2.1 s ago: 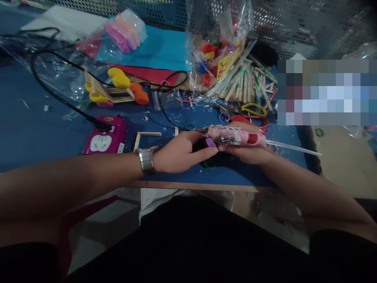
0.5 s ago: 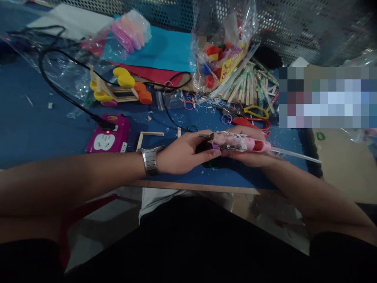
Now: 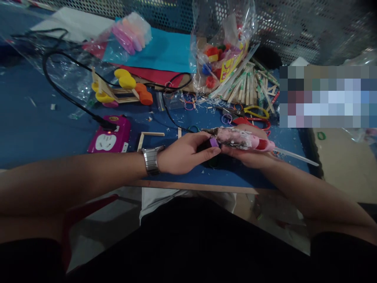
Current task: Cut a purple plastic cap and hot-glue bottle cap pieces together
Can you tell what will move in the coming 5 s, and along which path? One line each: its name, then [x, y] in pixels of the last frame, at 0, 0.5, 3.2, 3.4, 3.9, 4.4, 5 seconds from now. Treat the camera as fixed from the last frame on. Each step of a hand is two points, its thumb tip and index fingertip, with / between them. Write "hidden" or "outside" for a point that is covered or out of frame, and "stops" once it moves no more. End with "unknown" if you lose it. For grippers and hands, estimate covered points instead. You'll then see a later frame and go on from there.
pink hot glue gun: [243, 140] [242, 138] hidden [249, 127] [242, 142] stops
left hand: [222, 151]/[215, 151] [222, 150]/[217, 149] [223, 151]/[213, 150] [225, 153]/[214, 150] [225, 154]/[220, 153] [228, 157]/[228, 152] [225, 154]/[229, 146]

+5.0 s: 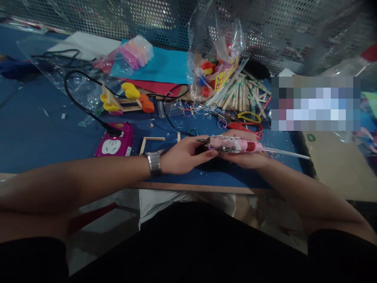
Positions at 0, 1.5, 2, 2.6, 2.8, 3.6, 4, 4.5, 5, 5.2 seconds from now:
pink hot glue gun: [233, 145] [237, 137] [234, 147] [231, 151] [231, 151] [234, 162] [234, 160] [232, 159] [230, 156] [230, 155]
left hand: [220, 155]/[224, 148] [219, 152]/[212, 152] [221, 157]/[222, 155] [217, 157]/[211, 159] [218, 157]/[214, 158] [216, 166]/[206, 161] [217, 163]/[208, 159] [219, 162]/[212, 157] stops
right hand: [214, 154]/[217, 149] [215, 154]/[211, 143] [214, 156]/[216, 149] [218, 163]/[217, 153] [218, 161]/[217, 152] [223, 172]/[217, 159] [224, 172]/[219, 158] [221, 170]/[216, 156] [220, 167]/[216, 153] [220, 166]/[216, 153]

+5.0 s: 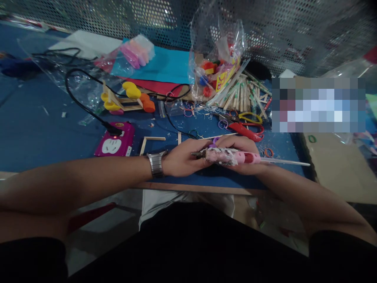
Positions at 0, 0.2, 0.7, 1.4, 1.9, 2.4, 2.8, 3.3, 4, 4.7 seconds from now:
purple plastic cap: [212, 146] [212, 146] [212, 147] [213, 149] [212, 149] [212, 147] hidden hidden hidden [214, 164]
left hand: [218, 161]/[213, 157] [218, 161]/[214, 156] [217, 163]/[211, 158] [213, 166]/[210, 161] [216, 167]/[208, 161] [214, 162]/[204, 161] [213, 160]/[203, 166] [214, 164]/[206, 169] [214, 167]/[205, 171] [215, 168]/[210, 170]
right hand: [221, 168]/[217, 153] [221, 166]/[217, 153] [223, 169]/[216, 156] [221, 173]/[217, 160] [221, 171]/[218, 159] [224, 171]/[219, 157] [221, 165]/[220, 152] [220, 164]/[219, 152] [228, 171]/[217, 153] [226, 169]/[217, 153]

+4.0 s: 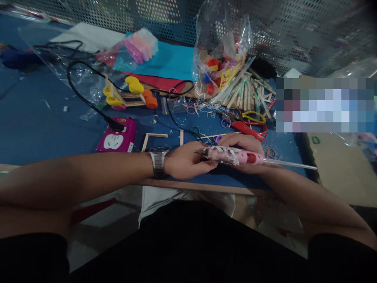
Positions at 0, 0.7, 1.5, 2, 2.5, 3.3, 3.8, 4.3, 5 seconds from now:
pink hot glue gun: [234, 156] [233, 155] [232, 155] [231, 155] [231, 156] [230, 155] [230, 155] [241, 144] [243, 140]
purple plastic cap: hidden [216, 162] [218, 163] [218, 164] [218, 165] [220, 165] [221, 164] [223, 156] [219, 148]
left hand: [216, 165]/[206, 170] [218, 166]/[212, 168] [219, 168]/[215, 165] [219, 171]/[214, 167] [219, 171]/[212, 168] [221, 173]/[215, 166] [222, 171]/[219, 164] [223, 169]/[218, 161] [225, 158]/[221, 157]
right hand: [231, 170]/[220, 151] [229, 168]/[220, 152] [226, 168]/[219, 153] [225, 167]/[217, 155] [224, 168]/[217, 155] [224, 166]/[217, 155] [224, 165]/[219, 155] [222, 153]/[222, 147] [220, 146]/[220, 140]

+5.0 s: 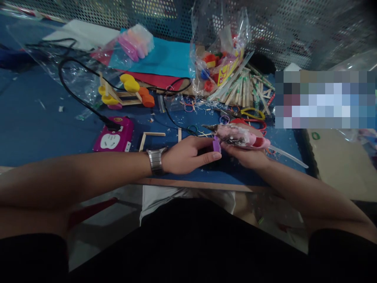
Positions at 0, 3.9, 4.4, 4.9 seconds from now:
purple plastic cap: [217, 145] [211, 140] stops
left hand: [223, 156]/[220, 155] [226, 143]/[206, 155] [226, 144]/[206, 154] [225, 142]/[207, 152]
right hand: [218, 144]/[218, 137] [211, 147]/[221, 141] [213, 144]/[222, 147] [212, 140]/[219, 141]

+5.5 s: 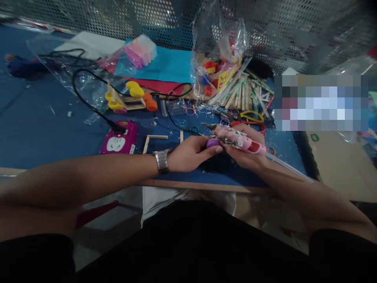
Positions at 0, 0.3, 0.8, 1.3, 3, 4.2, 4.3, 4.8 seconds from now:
left hand: [226, 150]/[209, 156] [224, 154]/[209, 159] [225, 147]/[219, 151] [223, 141]/[211, 152] [228, 156]/[221, 157] [226, 147]/[213, 149] [226, 146]/[212, 148] [226, 150]/[217, 147]
right hand: [221, 143]/[224, 140] [220, 146]/[221, 142] [221, 144]/[224, 141] [223, 142]/[228, 140] [219, 153]/[221, 143] [215, 146]/[221, 143] stops

